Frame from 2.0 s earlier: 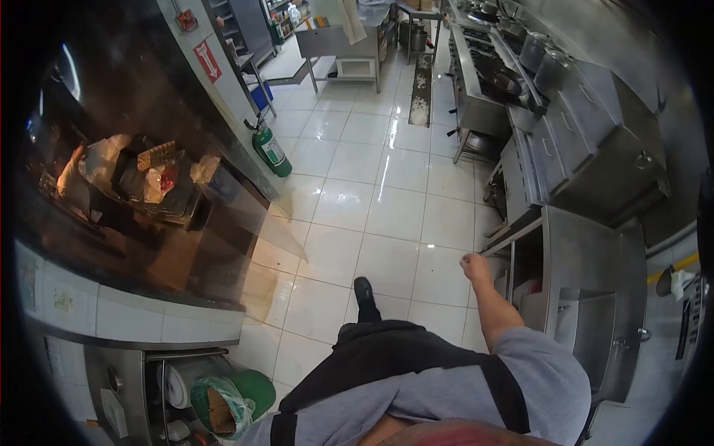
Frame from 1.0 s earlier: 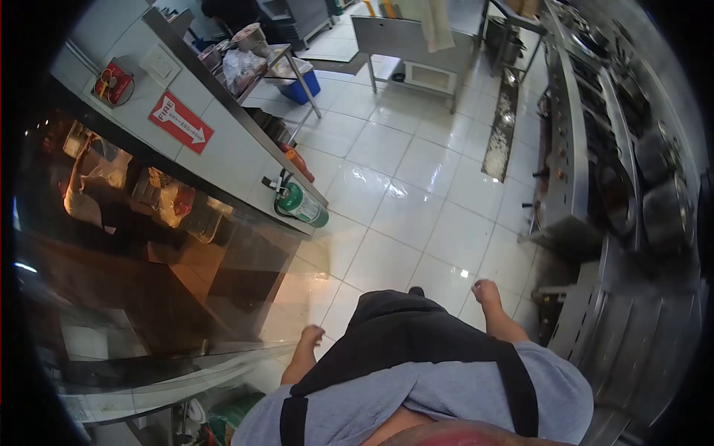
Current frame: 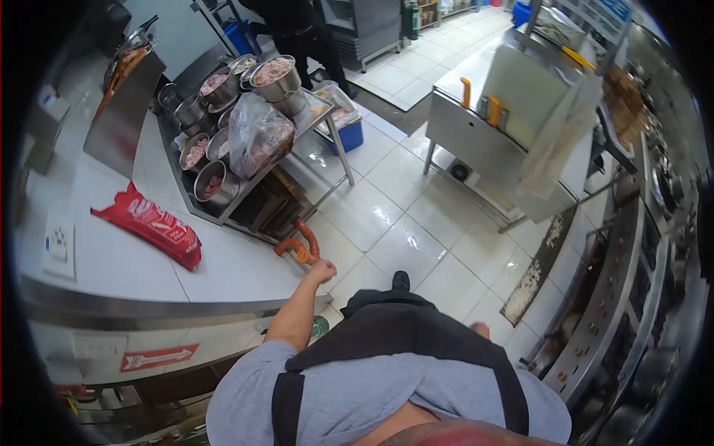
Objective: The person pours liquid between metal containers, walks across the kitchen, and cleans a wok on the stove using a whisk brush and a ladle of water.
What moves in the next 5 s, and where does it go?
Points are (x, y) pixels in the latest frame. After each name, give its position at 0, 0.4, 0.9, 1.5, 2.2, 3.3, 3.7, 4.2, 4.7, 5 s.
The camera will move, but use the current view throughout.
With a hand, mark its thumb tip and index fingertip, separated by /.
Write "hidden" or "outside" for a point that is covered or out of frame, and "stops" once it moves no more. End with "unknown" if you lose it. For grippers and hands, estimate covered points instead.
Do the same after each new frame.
left hand: (335, 271)/(333, 270) (313, 295)/(313, 298) (356, 105)/(354, 107) (347, 90)/(346, 94) (380, 27)/(379, 29) (429, 5)/(428, 7) (439, 3)/(437, 4) (447, 7)/(444, 9) (498, 4)/(498, 5) (507, 14)/(507, 16)
right hand: (467, 328)/(471, 331) (448, 164)/(450, 165) (408, 96)/(409, 98) (429, 48)/(430, 50) (457, 65)/(459, 69) (485, 33)/(486, 35) (491, 24)/(492, 26) (506, 14)/(507, 16) (521, 21)/(521, 23) (537, 30)/(538, 32)

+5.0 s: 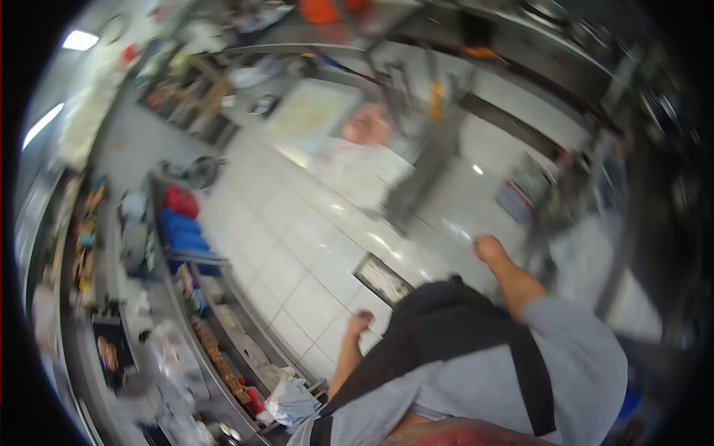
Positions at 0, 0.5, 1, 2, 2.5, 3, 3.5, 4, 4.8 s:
left hand: (368, 316)/(370, 312) (355, 278)/(354, 281) (419, 175)/(422, 175) (502, 106)/(504, 116) (484, 56)/(484, 59) (468, 48)/(464, 50) (473, 48)/(468, 52) (452, 42)/(449, 45) (454, 20)/(452, 22)
right hand: (475, 249)/(477, 249) (496, 230)/(499, 232) (491, 199)/(492, 200) (537, 136)/(539, 138) (557, 150)/(558, 154) (549, 81)/(549, 86) (537, 67)/(538, 69) (524, 52)/(526, 55) (534, 55)/(536, 59)

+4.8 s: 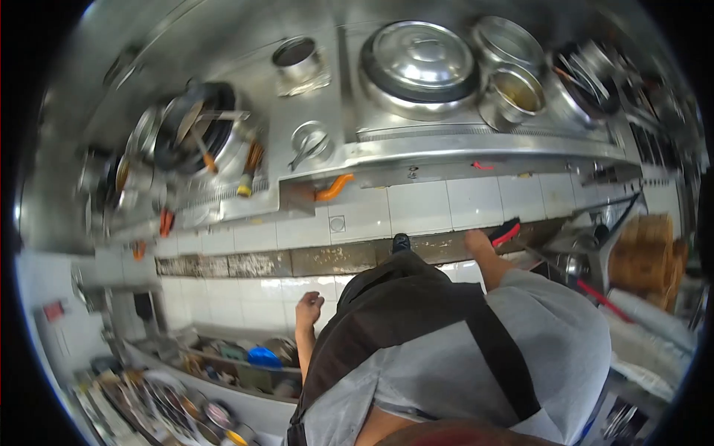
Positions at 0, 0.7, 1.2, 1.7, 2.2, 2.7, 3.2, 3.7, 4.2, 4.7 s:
steel pot of yellow oil: (511, 97) (511, 97) (511, 97) (511, 97) (511, 97) (511, 95) (510, 89) (483, 95) (453, 104) (457, 114)
left hand: (321, 298)/(316, 293) (310, 242)/(306, 238) (311, 346)/(313, 348) (291, 295)/(288, 292) (268, 142)/(265, 141) (297, 69)/(297, 73) (281, 69)/(284, 71) stops
right hand: (464, 242)/(467, 242) (443, 203)/(447, 202) (368, 191)/(372, 187) (376, 216)/(377, 210) (521, 123)/(522, 132) (525, 112)/(523, 114) (530, 108)/(530, 111) (515, 119)/(515, 119) (484, 127)/(484, 125) (484, 140)/(485, 138)

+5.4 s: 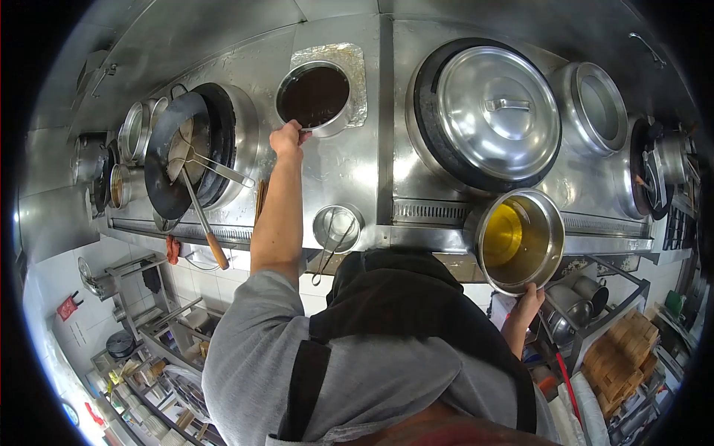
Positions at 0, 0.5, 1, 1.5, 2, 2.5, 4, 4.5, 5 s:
steel pot of yellow oil: (515, 241) (515, 244) (438, 71) (304, 10) (289, 46) stops
large wire-handled mesh strainer: (187, 152) (187, 152) (187, 152) (187, 152) (187, 152) (187, 152) (187, 152) (187, 152) (126, 106)
left hand: (297, 124)/(298, 125) (279, 169)/(284, 199) (271, 268)/(279, 271) (249, 286)/(242, 263) (260, 293)/(252, 277) (382, 342)/(384, 341) (307, 361)/(305, 357) (297, 360)/(301, 359) (232, 337)/(233, 336)
right hand: (528, 285)/(530, 274) (543, 287)/(545, 277) (537, 100)/(533, 84) (346, 7)/(351, 6) (337, 29)/(348, 34) (379, 304)/(378, 296) (230, 204)/(218, 179) (228, 177)/(222, 164) (185, 202)/(192, 184)

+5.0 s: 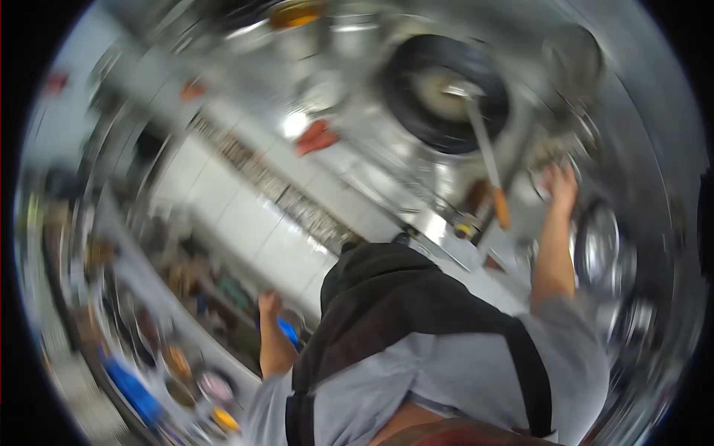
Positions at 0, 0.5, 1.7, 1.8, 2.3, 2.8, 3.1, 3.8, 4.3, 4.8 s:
large wire-handled mesh strainer: (575, 69) (589, 136) stops
long ladle with wooden handle: (480, 139) (480, 139) (486, 221) (485, 219) (490, 210) stops
red cloth: (316, 137) (316, 137) (336, 154) (337, 152) (293, 173) (283, 207) (288, 204) (341, 149) (417, 118) (386, 89)
bamboo whisk brush: (471, 209) (471, 209) (471, 209) (471, 209) (471, 209) (471, 209) (471, 209) (471, 209) (473, 200) (481, 135)
left hand: (275, 291)/(277, 289) (297, 269)/(299, 269) (324, 161)/(324, 145) (326, 161)/(327, 142) (289, 181)/(292, 177) (279, 216)/(279, 208) (286, 213)/(285, 204) (343, 154)/(341, 140) (425, 110)/(428, 120) (389, 89)/(392, 84)
right hand: (555, 164)/(559, 161) (580, 177)/(581, 179) (459, 277)/(475, 266) (463, 277)/(477, 265) (401, 245)/(409, 244) (411, 242)/(418, 241) (410, 245)/(412, 245) (427, 253)/(431, 253) (461, 225)/(482, 213) (492, 159)/(504, 151)

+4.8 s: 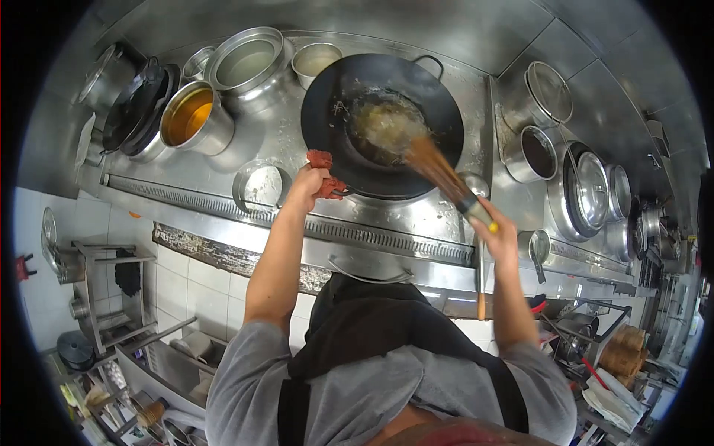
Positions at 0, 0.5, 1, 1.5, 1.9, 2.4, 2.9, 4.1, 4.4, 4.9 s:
bamboo whisk brush: (448, 181) (362, 126) (369, 115) (370, 124) (373, 100) (360, 112) (388, 85) (372, 92) (373, 79) (364, 134)
right hand: (473, 221)/(482, 199) (385, 140)/(387, 127) (388, 131)/(393, 115) (393, 140)/(393, 124) (388, 113)/(392, 101) (376, 133)/(381, 119) (405, 102)/(407, 91) (387, 113)/(392, 99) (393, 101)/(396, 86) (394, 148)/(395, 132)

